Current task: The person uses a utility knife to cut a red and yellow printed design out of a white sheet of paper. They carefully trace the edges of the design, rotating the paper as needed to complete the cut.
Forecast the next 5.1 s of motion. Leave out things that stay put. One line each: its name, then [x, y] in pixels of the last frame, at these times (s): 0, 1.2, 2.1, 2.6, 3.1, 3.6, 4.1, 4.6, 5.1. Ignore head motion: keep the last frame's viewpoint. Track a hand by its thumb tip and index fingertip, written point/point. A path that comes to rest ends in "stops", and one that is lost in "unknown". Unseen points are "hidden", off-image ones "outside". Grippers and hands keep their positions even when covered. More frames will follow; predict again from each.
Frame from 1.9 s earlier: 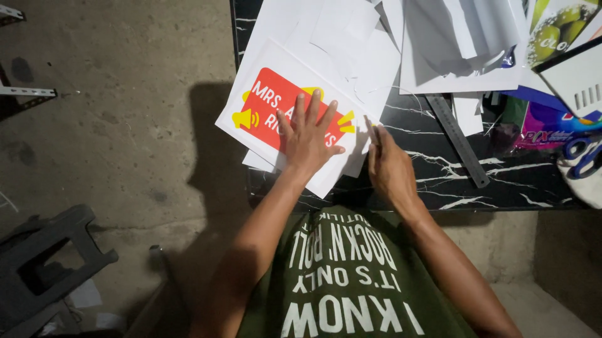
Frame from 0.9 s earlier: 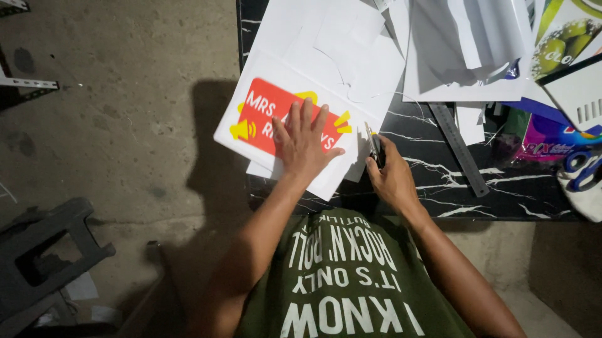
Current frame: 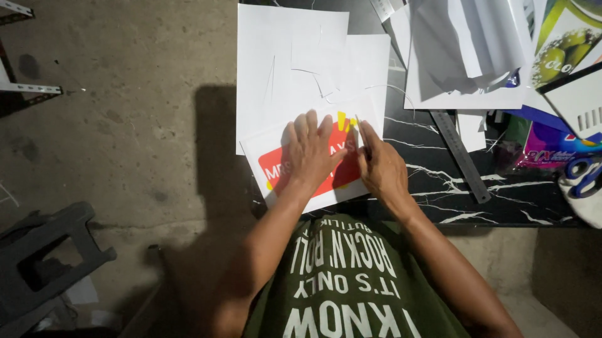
white sheet with red and yellow printed design: [310, 158] [314, 159] [317, 159] [314, 159] [297, 142] stops
white backing sheet with cut marks: [287, 75] [290, 80] [290, 80] [290, 80] [293, 57] stops
white backing sheet: [367, 66] [370, 67] [370, 67] [370, 67] [371, 79] stops
left hand: [346, 152]/[326, 117] [338, 164]/[339, 120] [325, 156]/[341, 121] [334, 161]/[339, 122] [322, 157]/[340, 124] [333, 167]/[340, 125] stops
right hand: [360, 151]/[365, 122] [354, 149]/[361, 118] [348, 152]/[362, 119] [368, 145]/[378, 119] [368, 165]/[367, 139] [367, 160]/[366, 134] stops

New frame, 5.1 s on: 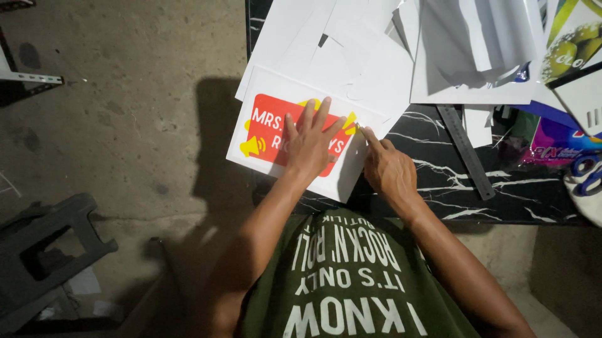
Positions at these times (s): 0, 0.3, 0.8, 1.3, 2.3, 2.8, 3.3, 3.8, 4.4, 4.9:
white sheet with red and yellow printed design: [301, 133] [298, 130] [293, 115] [293, 116] [294, 116] [295, 123] [302, 137] stops
black and yellow utility knife: [362, 132] [390, 135] [371, 131] [370, 130] [373, 128] [402, 118] [370, 119] [365, 116] stops
left hand: [335, 159]/[345, 116] [337, 162]/[344, 119] [328, 156]/[341, 118] [329, 157]/[341, 119] [330, 157]/[341, 121] [324, 161]/[341, 119] [345, 152]/[335, 106] stops
right hand: [370, 153]/[366, 128] [384, 145]/[391, 121] [382, 143]/[379, 127] [381, 141]/[376, 126] [388, 138]/[378, 119] [402, 133]/[402, 117] [378, 142]/[376, 115] [376, 138]/[372, 112] stops

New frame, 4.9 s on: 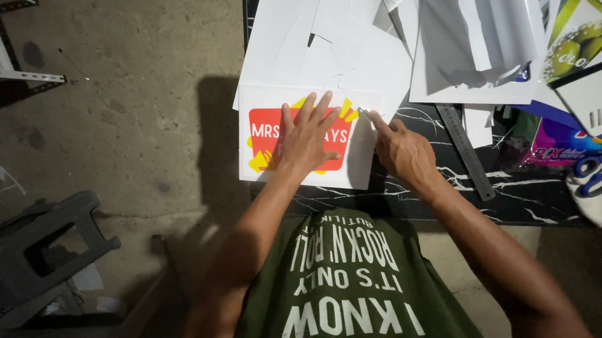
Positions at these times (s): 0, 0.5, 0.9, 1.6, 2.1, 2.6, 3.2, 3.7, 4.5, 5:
white sheet with red and yellow printed design: [304, 137] [304, 137] [303, 137] [304, 137] [313, 138] [342, 138] [352, 143] [355, 141] [357, 141] [360, 140]
black and yellow utility knife: [366, 115] [367, 120] [368, 123] [371, 127] [377, 148] [381, 104] [362, 104] [348, 96] stops
white backing sheet with cut marks: [290, 48] [290, 48] [290, 48] [290, 48] [297, 45] [289, 60] [280, 72] stops
white backing sheet: [374, 61] [374, 61] [374, 61] [374, 61] [384, 57] [385, 49] [375, 49] [374, 42] stops
left hand: [339, 159]/[338, 108] [339, 159]/[338, 108] [339, 158]/[338, 107] [339, 157]/[338, 106] [333, 128]/[340, 97] [335, 129]/[327, 96] [338, 141]/[321, 107] [336, 142]/[330, 108] [331, 155]/[333, 109] [327, 144]/[332, 109]
right hand: [377, 139]/[372, 110] [379, 145]/[373, 116] [377, 149]/[374, 122] [377, 150]/[377, 125] [375, 162]/[383, 140] [382, 116]/[387, 99] [361, 120]/[367, 94] [352, 115]/[355, 88] stops

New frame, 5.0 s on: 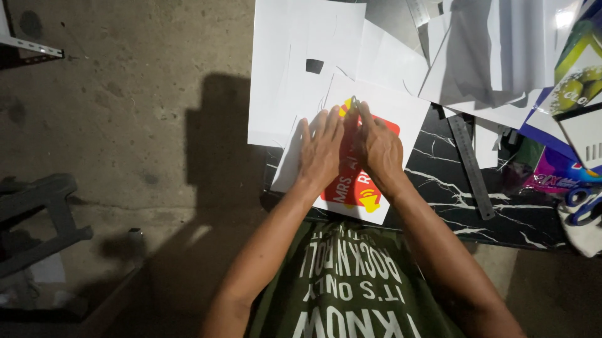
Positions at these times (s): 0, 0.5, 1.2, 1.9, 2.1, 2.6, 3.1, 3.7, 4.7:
white sheet with red and yellow printed design: [362, 150] [363, 150] [363, 150] [343, 145] [340, 144] stops
black and yellow utility knife: [357, 105] [357, 108] [359, 111] [388, 123] [382, 116] [371, 114] stops
left hand: [329, 151]/[338, 117] [333, 150]/[341, 115] [328, 147]/[341, 115] [325, 128]/[349, 106] [339, 156]/[345, 108] [338, 156]/[345, 108] [338, 156]/[346, 107] [335, 157]/[351, 103] [334, 158]/[349, 103]
right hand: [357, 128]/[364, 102] [355, 134]/[362, 105] [359, 135]/[363, 108] [388, 136]/[392, 109] [383, 134]/[385, 103] [379, 129]/[377, 106] [379, 128]/[377, 103] [375, 132]/[374, 104] [379, 140]/[374, 109]

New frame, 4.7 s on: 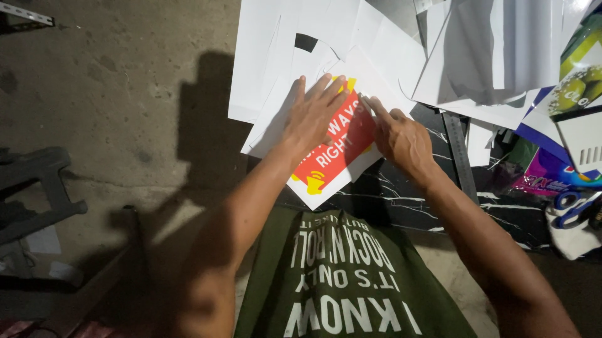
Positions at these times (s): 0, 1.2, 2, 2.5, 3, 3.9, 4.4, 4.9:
black and yellow utility knife: [366, 102] [373, 111] [378, 118] [379, 123] [384, 130] [388, 138] [395, 114] [394, 107]
white backing sheet with cut marks: [284, 49] [284, 49] [284, 49] [284, 49] [284, 49] [284, 49] [270, 50] [258, 58]
white backing sheet: [389, 44] [389, 44] [389, 44] [389, 44] [389, 44] [389, 44] [384, 39] [370, 37]
left hand: [329, 146]/[347, 89] [328, 145]/[348, 91] [328, 146]/[349, 90] [328, 148]/[349, 91] [328, 148]/[348, 91] [328, 147]/[349, 90] [335, 143]/[331, 83] [347, 142]/[331, 88]
right hand: [375, 128]/[373, 97] [383, 135]/[380, 107] [388, 143]/[384, 114] [389, 149]/[387, 120] [395, 155]/[390, 128] [395, 163]/[393, 136] [409, 131]/[399, 108] [403, 130]/[404, 102]

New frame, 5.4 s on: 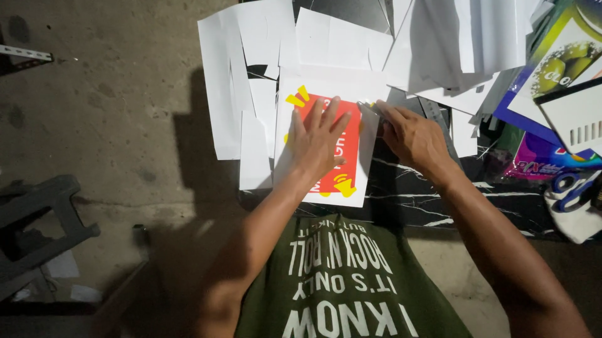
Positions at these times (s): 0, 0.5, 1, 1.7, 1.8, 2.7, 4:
white sheet with red and yellow printed design: [325, 139] [324, 140] [327, 141] [348, 143] [374, 145] [360, 120] [329, 112]
black and yellow utility knife: [373, 108] [371, 109] [408, 123] [421, 130] [455, 140] [448, 80] [371, 78]
white backing sheet with cut marks: [237, 78] [237, 78] [237, 78] [278, 66] [285, 71] [279, 71] [259, 88]
left hand: [344, 164]/[349, 112] [344, 164]/[349, 113] [259, 120]/[219, 92] [302, 135]/[264, 89] [309, 138]/[277, 93] [285, 132]/[292, 113] [345, 150]/[351, 95]
right hand: [387, 127]/[380, 103] [387, 128]/[379, 104] [393, 141]/[400, 135] [391, 140]/[404, 136] [427, 145]/[436, 140] [421, 101]/[423, 94] [383, 96]/[376, 69]

